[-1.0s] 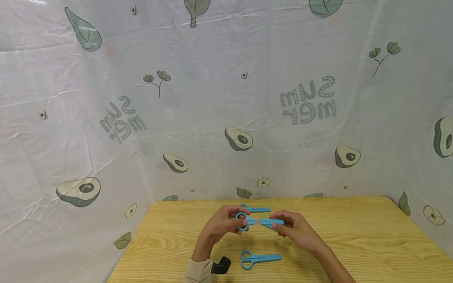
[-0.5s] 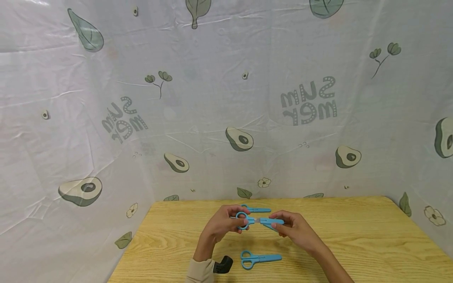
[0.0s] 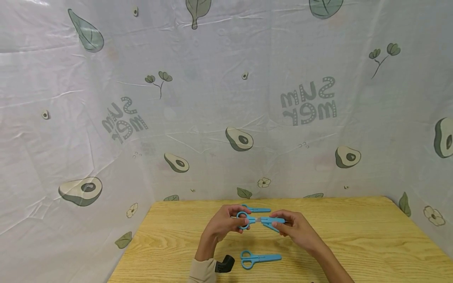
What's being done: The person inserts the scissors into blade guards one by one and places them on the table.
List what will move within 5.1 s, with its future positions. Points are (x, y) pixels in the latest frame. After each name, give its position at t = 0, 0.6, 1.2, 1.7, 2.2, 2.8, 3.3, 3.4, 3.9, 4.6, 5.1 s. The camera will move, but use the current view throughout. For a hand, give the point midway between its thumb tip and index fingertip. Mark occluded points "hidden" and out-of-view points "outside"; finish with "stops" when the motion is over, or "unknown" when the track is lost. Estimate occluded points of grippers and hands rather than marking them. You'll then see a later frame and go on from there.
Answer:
left hand: (254, 217) (255, 218) (255, 218) (255, 218) (257, 219) (258, 220) (258, 221) (259, 221) (260, 221) stops

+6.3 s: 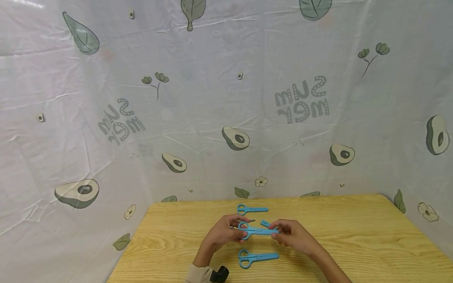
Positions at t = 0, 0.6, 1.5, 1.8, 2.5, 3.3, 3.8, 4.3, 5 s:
blue-handled scissors: (249, 231) (249, 233) (249, 238) stops
blue blade guard: (267, 232) (266, 235) (264, 237) (264, 238) stops
left hand: (253, 228) (251, 231) (248, 234) (247, 234) (246, 234) (228, 229) (221, 229) (221, 228) (228, 224)
right hand: (274, 231) (275, 234) (276, 235) (275, 237) (276, 238) (296, 229) (306, 229) (305, 229) (297, 227)

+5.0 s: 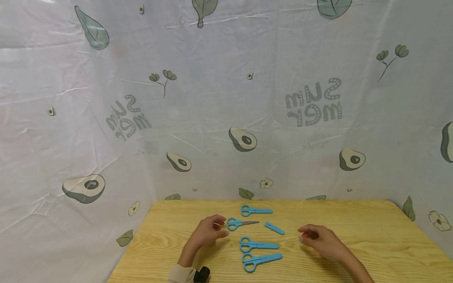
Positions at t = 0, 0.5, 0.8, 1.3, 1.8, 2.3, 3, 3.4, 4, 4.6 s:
blue blade guard: (275, 228) (275, 228) (275, 228) (275, 228) (273, 228) (273, 228) (273, 230) (275, 229) (276, 227) (284, 227)
left hand: (232, 227) (236, 223) (239, 220) (242, 219) (245, 218) (244, 222) (243, 227) (241, 227) (240, 225) (238, 221)
right hand: (303, 234) (294, 230) (290, 229) (283, 227) (279, 226) (278, 230) (280, 234) (279, 231) (279, 228) (287, 228)

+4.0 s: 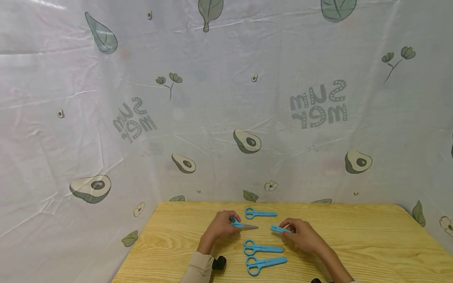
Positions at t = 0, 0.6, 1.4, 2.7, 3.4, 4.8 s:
blue-handled scissors: (241, 226) (239, 222) (235, 223) (220, 225) (216, 227) (237, 223)
blue blade guard: (281, 230) (289, 229) (301, 233) (313, 236) (313, 237) (292, 231)
left hand: (244, 227) (242, 224) (239, 225) (225, 225) (221, 227) (241, 224)
right hand: (284, 231) (292, 231) (303, 234) (317, 236) (317, 237) (296, 231)

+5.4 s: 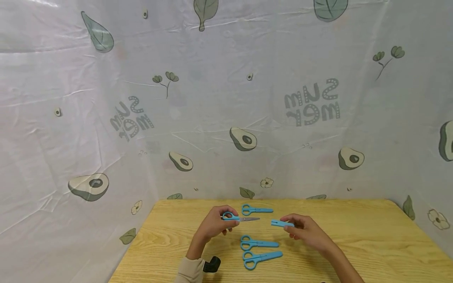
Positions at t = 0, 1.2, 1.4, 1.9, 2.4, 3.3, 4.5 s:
blue-handled scissors: (240, 219) (247, 220) (247, 220) (248, 219) stops
blue blade guard: (282, 224) (280, 223) (279, 223) (277, 223) (276, 223) stops
left hand: (243, 220) (250, 221) (251, 221) (253, 222) (257, 222) (259, 222) (260, 219)
right hand: (286, 223) (283, 223) (283, 223) (280, 223) (280, 223) (276, 222) (277, 221)

